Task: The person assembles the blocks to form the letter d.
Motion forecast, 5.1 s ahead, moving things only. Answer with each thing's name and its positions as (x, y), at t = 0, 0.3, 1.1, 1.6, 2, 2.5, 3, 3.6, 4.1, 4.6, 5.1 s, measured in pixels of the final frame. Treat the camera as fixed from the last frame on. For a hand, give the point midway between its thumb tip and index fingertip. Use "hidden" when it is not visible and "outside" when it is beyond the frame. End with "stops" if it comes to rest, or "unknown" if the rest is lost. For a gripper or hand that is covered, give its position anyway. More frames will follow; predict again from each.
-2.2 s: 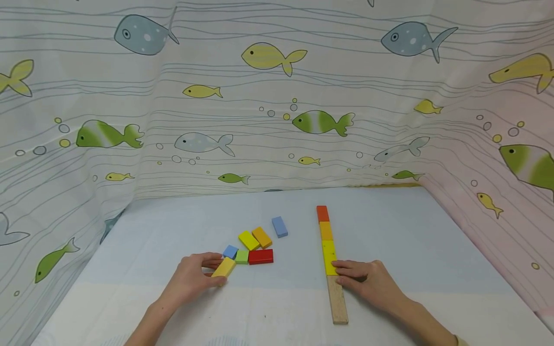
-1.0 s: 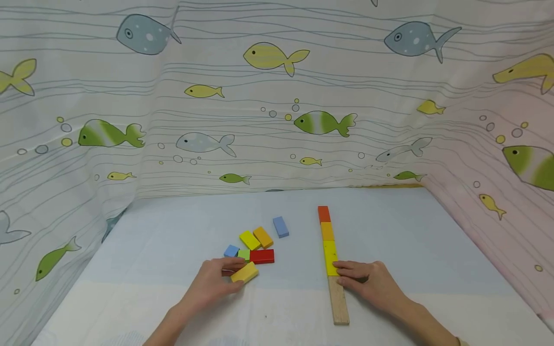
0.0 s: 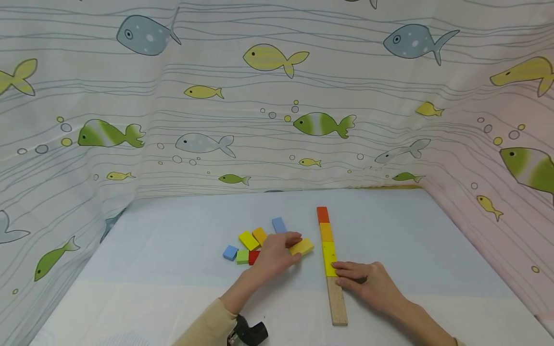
pale yellow rectangular block: (302, 248) (307, 240) stops
left hand: (297, 246) (301, 240) (302, 240) (302, 239) (302, 239) (302, 239) (295, 231) (275, 225) stops

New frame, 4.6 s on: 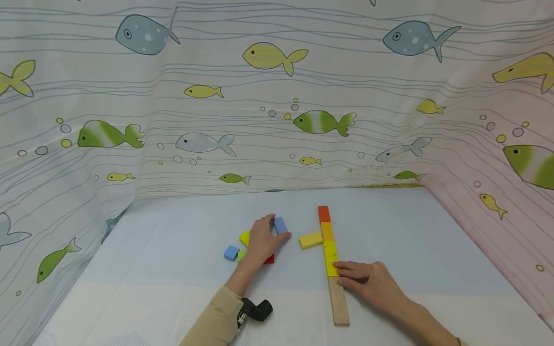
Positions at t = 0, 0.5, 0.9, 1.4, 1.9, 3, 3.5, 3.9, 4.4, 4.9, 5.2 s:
long blue block: (280, 226) (282, 227) (285, 233) (285, 247) (288, 254) stops
left hand: (277, 225) (279, 226) (283, 234) (284, 247) (287, 256) stops

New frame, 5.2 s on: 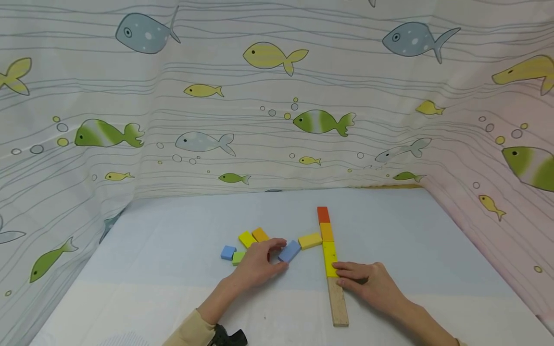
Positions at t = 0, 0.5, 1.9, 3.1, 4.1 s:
dark red rectangular block: hidden (258, 260) (258, 260) (262, 264) (269, 280)
left hand: (282, 255) (253, 256) (245, 261) (255, 266) (263, 281)

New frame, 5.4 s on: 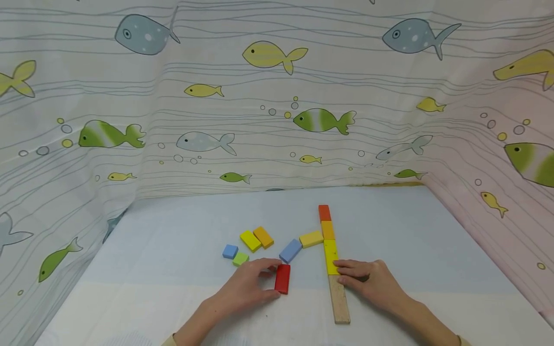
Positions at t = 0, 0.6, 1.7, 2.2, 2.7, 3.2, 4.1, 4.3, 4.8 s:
left hand: (277, 280) (276, 278) (277, 277) (276, 277) (276, 277) (274, 271) (249, 239) stops

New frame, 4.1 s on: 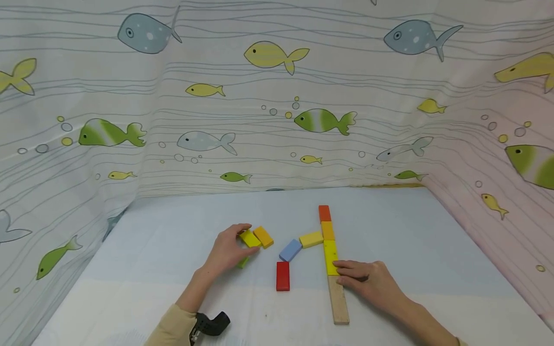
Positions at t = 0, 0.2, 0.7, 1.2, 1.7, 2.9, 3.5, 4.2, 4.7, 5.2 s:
bright yellow rectangular block: (250, 238) (250, 239) (250, 239) (249, 238) (259, 241) (289, 302) (286, 317) (285, 311) stops
left hand: (249, 239) (246, 239) (245, 240) (245, 239) (254, 244) (287, 303) (288, 320) (287, 316) (286, 312) (285, 311)

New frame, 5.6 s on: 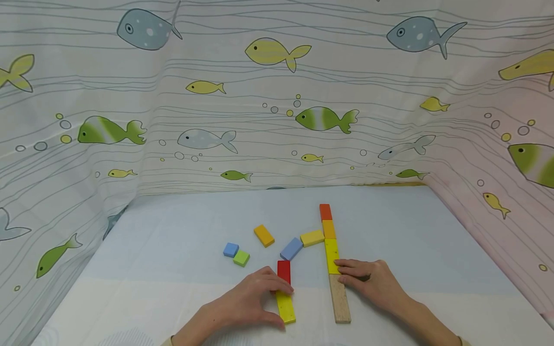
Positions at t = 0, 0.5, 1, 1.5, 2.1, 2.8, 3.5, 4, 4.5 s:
orange rectangular block: (264, 235) (264, 235) (264, 235) (264, 235) (266, 237) (268, 242) (270, 245) (281, 264) (298, 296)
left hand: (286, 310) (284, 306) (259, 246) (261, 236) (262, 238) (262, 244) (261, 246) (273, 266) (291, 298)

